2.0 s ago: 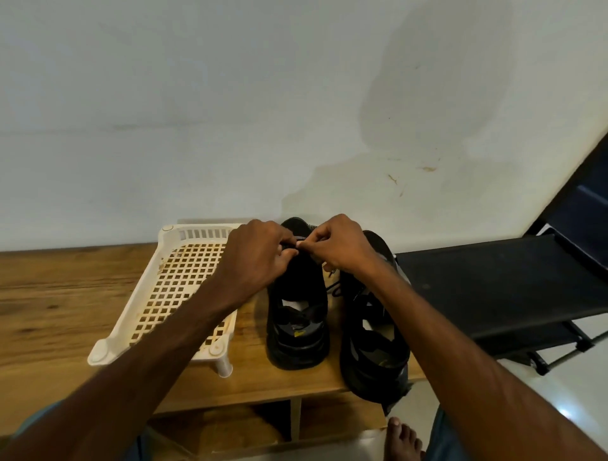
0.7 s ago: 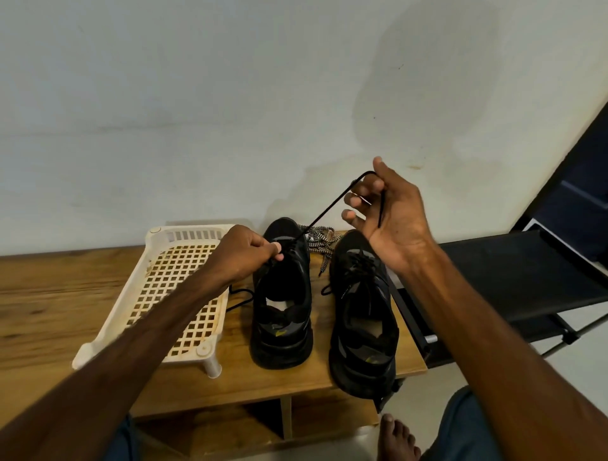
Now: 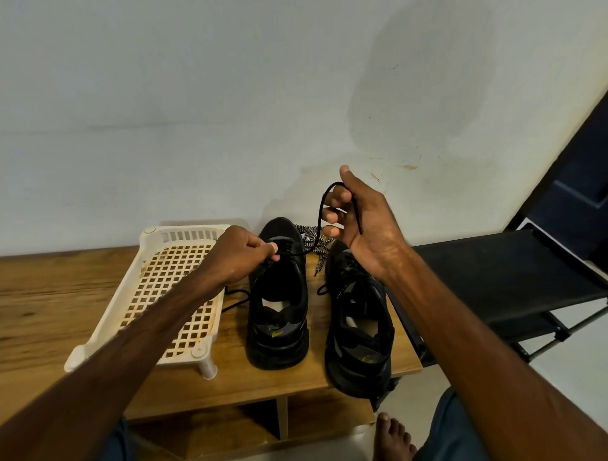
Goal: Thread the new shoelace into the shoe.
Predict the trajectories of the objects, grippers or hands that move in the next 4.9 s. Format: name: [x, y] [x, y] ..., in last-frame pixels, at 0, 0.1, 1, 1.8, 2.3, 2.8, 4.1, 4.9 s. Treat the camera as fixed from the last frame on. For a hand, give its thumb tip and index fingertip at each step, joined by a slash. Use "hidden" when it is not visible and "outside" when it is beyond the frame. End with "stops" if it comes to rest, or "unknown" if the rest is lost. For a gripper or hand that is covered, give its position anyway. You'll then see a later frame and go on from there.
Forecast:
black shoelace: [319, 221] [320, 220] [298, 249] [282, 252] [284, 260] [280, 260] [279, 263] [277, 252]
left hand: [277, 245]/[279, 257] [277, 245]/[279, 257] [277, 241]/[279, 257] [279, 243]/[282, 254] [269, 259]/[261, 258] [269, 259]/[270, 257] [262, 261]/[256, 262] [290, 261]/[278, 254]
right hand: [340, 168]/[346, 203] [340, 169]/[346, 204] [318, 229]/[321, 229] [281, 254]/[284, 251] [301, 261]/[305, 260] [294, 261]/[293, 258] [299, 266]/[299, 267] [283, 254]/[283, 257]

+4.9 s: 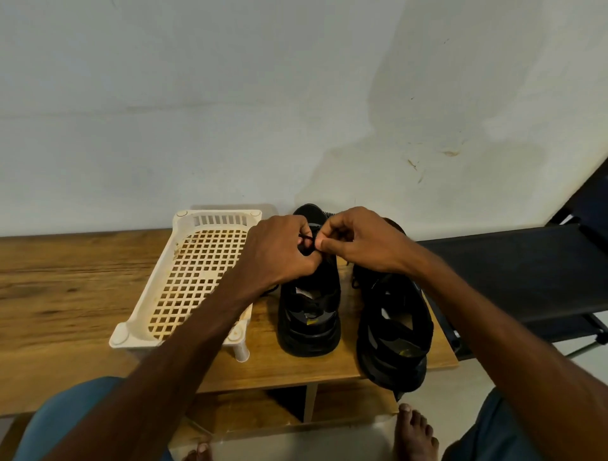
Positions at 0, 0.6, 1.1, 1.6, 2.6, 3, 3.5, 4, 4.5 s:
black shoelace: [312, 240] [318, 237] [313, 236] [313, 234] [307, 235] [312, 225] [310, 246] [303, 241] [312, 239]
left hand: [324, 249]/[312, 241] [319, 244]/[312, 236] [316, 243]/[311, 238] [317, 241]/[311, 236] [312, 237]/[309, 228] [308, 237]/[307, 238] [308, 239]/[304, 243] [303, 235]/[299, 239] [304, 234]/[300, 240]
right hand: [318, 242]/[318, 245] [327, 231]/[323, 235] [322, 228]/[319, 232] [323, 228]/[319, 231] [310, 233]/[312, 234] [305, 196]/[303, 167] [315, 247]/[314, 237] [307, 236]/[314, 236] [319, 239]/[321, 235]

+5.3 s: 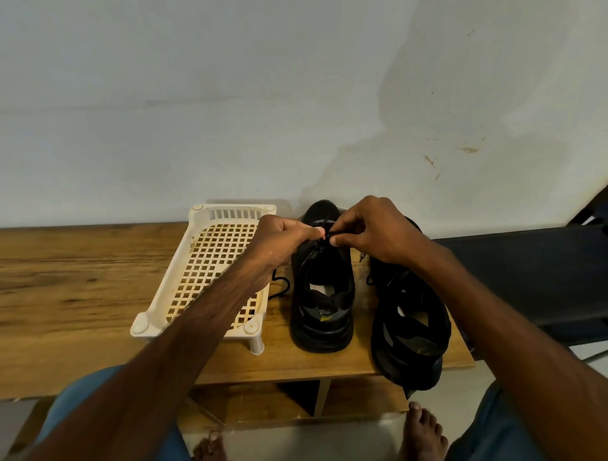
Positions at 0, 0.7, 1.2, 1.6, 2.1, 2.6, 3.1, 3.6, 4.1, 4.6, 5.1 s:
left hand: [323, 229]/[321, 235] [324, 231]/[321, 233] [310, 244]/[319, 238] [313, 244]/[321, 238] [327, 238]/[327, 241] [330, 237]/[325, 242] [334, 236]/[327, 226] [313, 241]/[322, 235] [296, 223]/[290, 227] [291, 220]/[301, 221] [317, 248]/[318, 242]
right hand: [333, 239]/[328, 234] [328, 239]/[323, 232] [331, 238]/[327, 232] [332, 238]/[328, 232] [331, 237]/[327, 231] [334, 238]/[326, 232] [338, 238]/[331, 232] [338, 242]/[331, 237] [338, 243]/[333, 237] [337, 243]/[331, 237] [342, 248]/[336, 244]

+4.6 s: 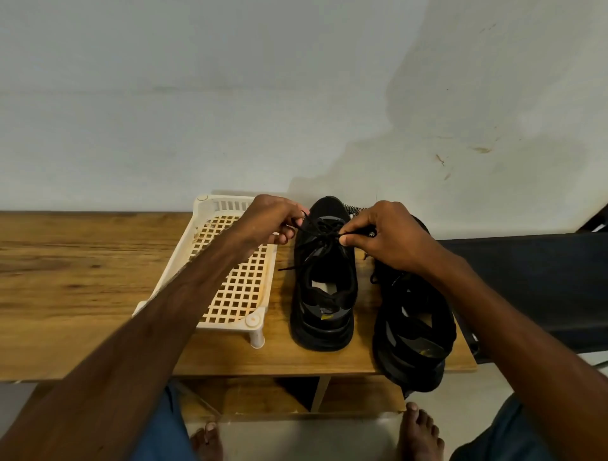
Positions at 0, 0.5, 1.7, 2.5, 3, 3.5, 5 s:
left hand: [298, 215]/[307, 215] [323, 243]/[324, 238] [320, 232]/[320, 231] [321, 227]/[318, 229] [328, 229]/[320, 232] [326, 228]/[321, 231] [314, 220]/[313, 232]
right hand: [344, 239]/[337, 233] [348, 244]/[342, 241] [348, 238]/[344, 243] [348, 250]/[345, 256] [341, 247]/[343, 245] [346, 243]/[342, 244] [334, 248]/[329, 239]

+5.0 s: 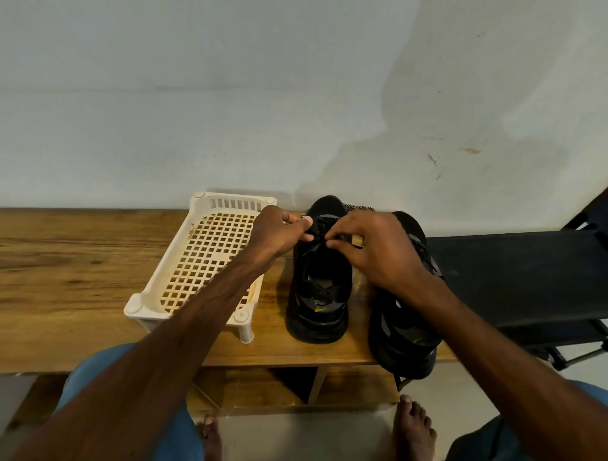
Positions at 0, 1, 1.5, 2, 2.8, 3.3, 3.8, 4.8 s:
black sneaker: [320, 272] [320, 272] [320, 272] [330, 273] [350, 287] stops
black sneaker: [405, 306] [405, 306] [405, 306] [411, 297] [419, 299] stops
black shoelace: [318, 235] [332, 240] [332, 237] [350, 243] stops
black-and-white striped shoelace: [357, 209] [357, 209] [357, 209] [357, 209] [353, 207] [348, 174] [385, 214] [320, 190]
left hand: [312, 217]/[311, 228] [310, 242]/[315, 239] [309, 228]/[311, 230] [327, 255]/[330, 242] [330, 226]/[324, 236] [327, 198]/[316, 164] [307, 168]/[310, 194] [324, 201]/[342, 177]
right hand: [332, 243]/[326, 234] [350, 253]/[352, 252] [352, 246]/[351, 241] [393, 251]/[399, 231] [371, 220]/[372, 206] [337, 185]/[335, 193] [412, 161]/[399, 177] [327, 230]/[333, 245]

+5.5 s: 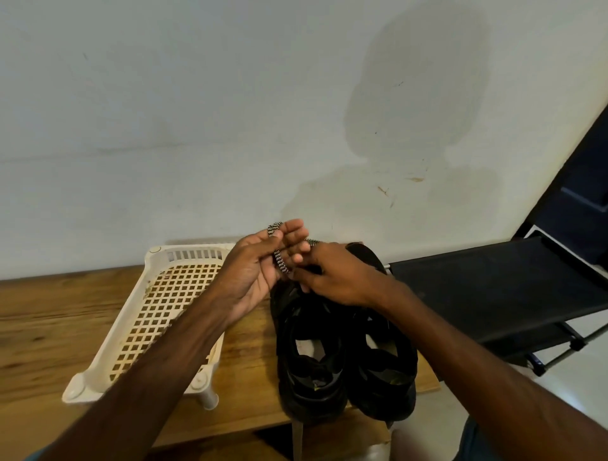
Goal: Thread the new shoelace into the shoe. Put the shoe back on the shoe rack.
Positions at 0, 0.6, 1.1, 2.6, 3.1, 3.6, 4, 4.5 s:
black sneaker: [309, 342] [309, 342] [309, 342] [310, 300] [327, 354] [567, 411] outside [600, 451]
black sneaker: [377, 337] [377, 337] [377, 337] [395, 342] [463, 387] outside outside outside
black shoelace: [304, 288] [304, 288] [304, 288] hidden hidden [541, 287] outside [597, 411]
black-and-white striped shoelace: [278, 247] [294, 253] [280, 238] [259, 275] stops
left hand: [284, 235]/[303, 226] [292, 250]/[299, 267] [273, 249]/[278, 240] [326, 244]/[278, 258] [410, 256]/[287, 279] outside/[506, 371] outside/[607, 454] outside
right hand: [293, 271]/[299, 285] [302, 262]/[296, 259] [313, 239]/[306, 230] [400, 307]/[425, 322] [497, 334]/[509, 337] outside outside outside

